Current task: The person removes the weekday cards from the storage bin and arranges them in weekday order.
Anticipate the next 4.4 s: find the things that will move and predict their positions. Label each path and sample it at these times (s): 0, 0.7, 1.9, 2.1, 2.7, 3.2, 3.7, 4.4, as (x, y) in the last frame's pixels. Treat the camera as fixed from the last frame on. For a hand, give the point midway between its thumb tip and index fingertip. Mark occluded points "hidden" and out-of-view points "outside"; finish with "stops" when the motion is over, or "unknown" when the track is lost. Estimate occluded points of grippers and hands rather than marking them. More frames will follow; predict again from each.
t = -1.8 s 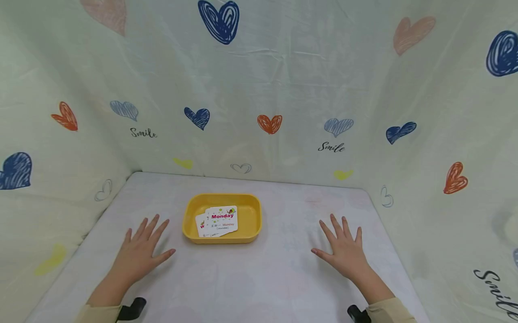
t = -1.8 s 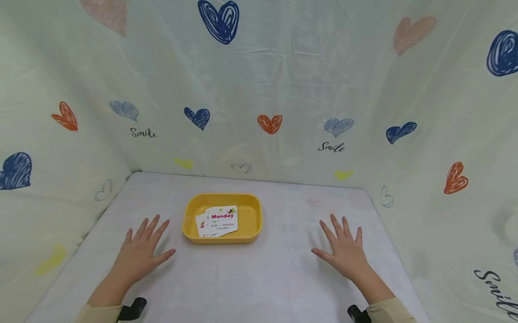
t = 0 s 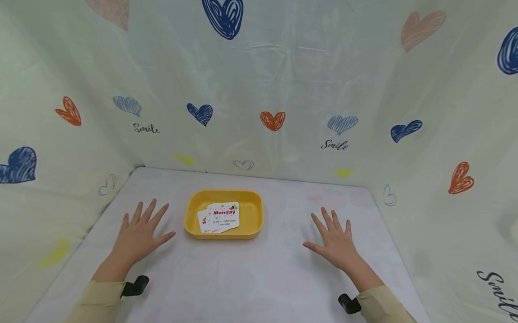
left hand: (165, 221) (184, 220) stops
right hand: (307, 232) (271, 223) (231, 215) stops

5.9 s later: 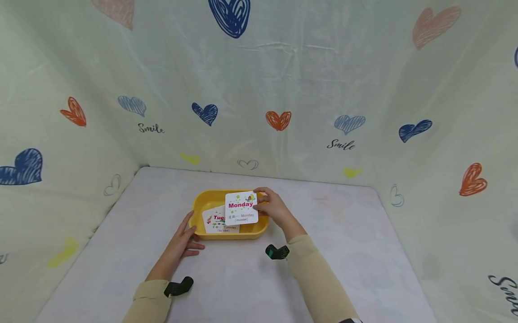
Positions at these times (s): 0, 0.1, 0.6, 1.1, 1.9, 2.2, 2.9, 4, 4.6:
white Monday card: (241, 208) (244, 208) (259, 209) (277, 210) (286, 211) stops
right hand: (250, 199) (253, 200) (269, 202) (288, 205) (296, 205) (294, 207) (295, 209) (259, 204) (238, 214)

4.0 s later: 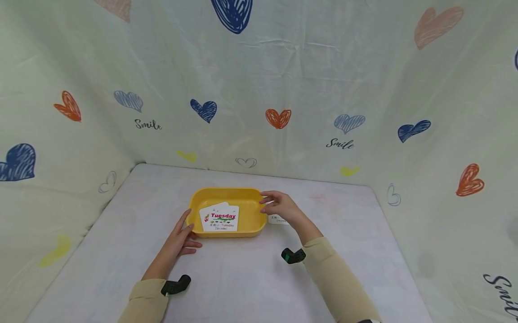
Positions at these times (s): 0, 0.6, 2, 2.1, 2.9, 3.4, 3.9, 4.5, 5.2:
white Tuesday card: (223, 219) (223, 219) (217, 221) (217, 221) (214, 220) (212, 219) (215, 216) (228, 208) (254, 205)
right hand: (258, 203) (236, 213) (226, 218) (226, 218) (224, 216) (220, 215) (222, 212) (236, 204) (265, 202)

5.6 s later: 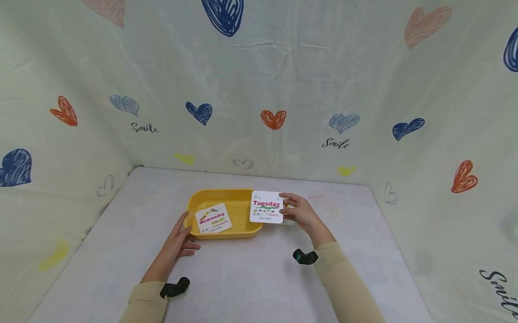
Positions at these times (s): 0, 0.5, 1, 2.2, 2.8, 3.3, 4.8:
white Tuesday card: (266, 206) (283, 210) (296, 213) (308, 213) stops
right hand: (277, 204) (293, 207) (307, 209) (319, 211) (321, 211) (322, 212) (285, 207)

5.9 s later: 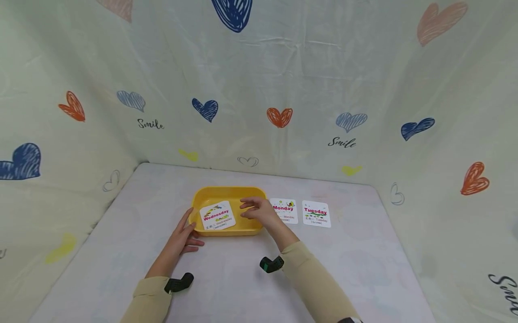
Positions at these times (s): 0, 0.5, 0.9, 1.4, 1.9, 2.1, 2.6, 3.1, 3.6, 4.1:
right hand: (238, 208) (230, 211) (225, 215) (224, 216) (224, 214) stops

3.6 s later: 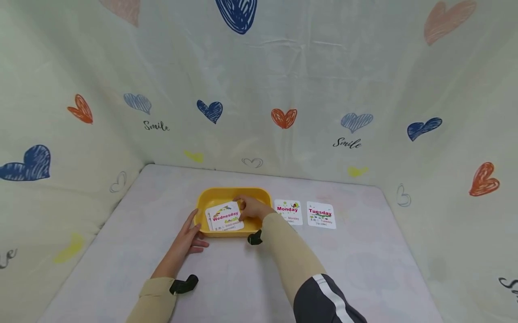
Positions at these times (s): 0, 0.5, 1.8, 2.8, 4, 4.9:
white Wednesday card: (224, 216) (223, 216) (225, 218) (239, 205) (284, 208) (314, 216)
right hand: (231, 212) (230, 212) (233, 212) (248, 195) (295, 204) (327, 212)

